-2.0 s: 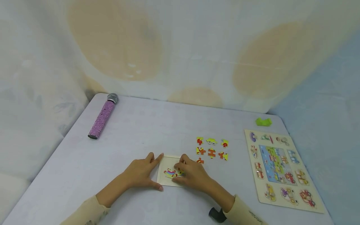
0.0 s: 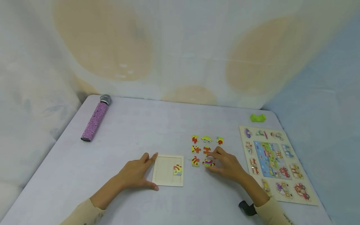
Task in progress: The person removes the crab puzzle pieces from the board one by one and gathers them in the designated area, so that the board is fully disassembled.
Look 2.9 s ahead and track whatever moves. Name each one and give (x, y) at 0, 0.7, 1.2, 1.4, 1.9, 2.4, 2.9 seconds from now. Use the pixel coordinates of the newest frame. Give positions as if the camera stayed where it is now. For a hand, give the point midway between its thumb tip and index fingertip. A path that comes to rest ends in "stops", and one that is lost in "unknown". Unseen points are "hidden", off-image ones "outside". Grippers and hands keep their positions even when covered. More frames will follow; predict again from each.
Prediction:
yellow corner puzzle piece with red crab legs: (178, 170) (178, 170) (178, 170) (177, 170) (185, 170) (207, 166) (218, 166)
right hand: (206, 163) (179, 171) (178, 171) (178, 171) (187, 170) (206, 168) (218, 168)

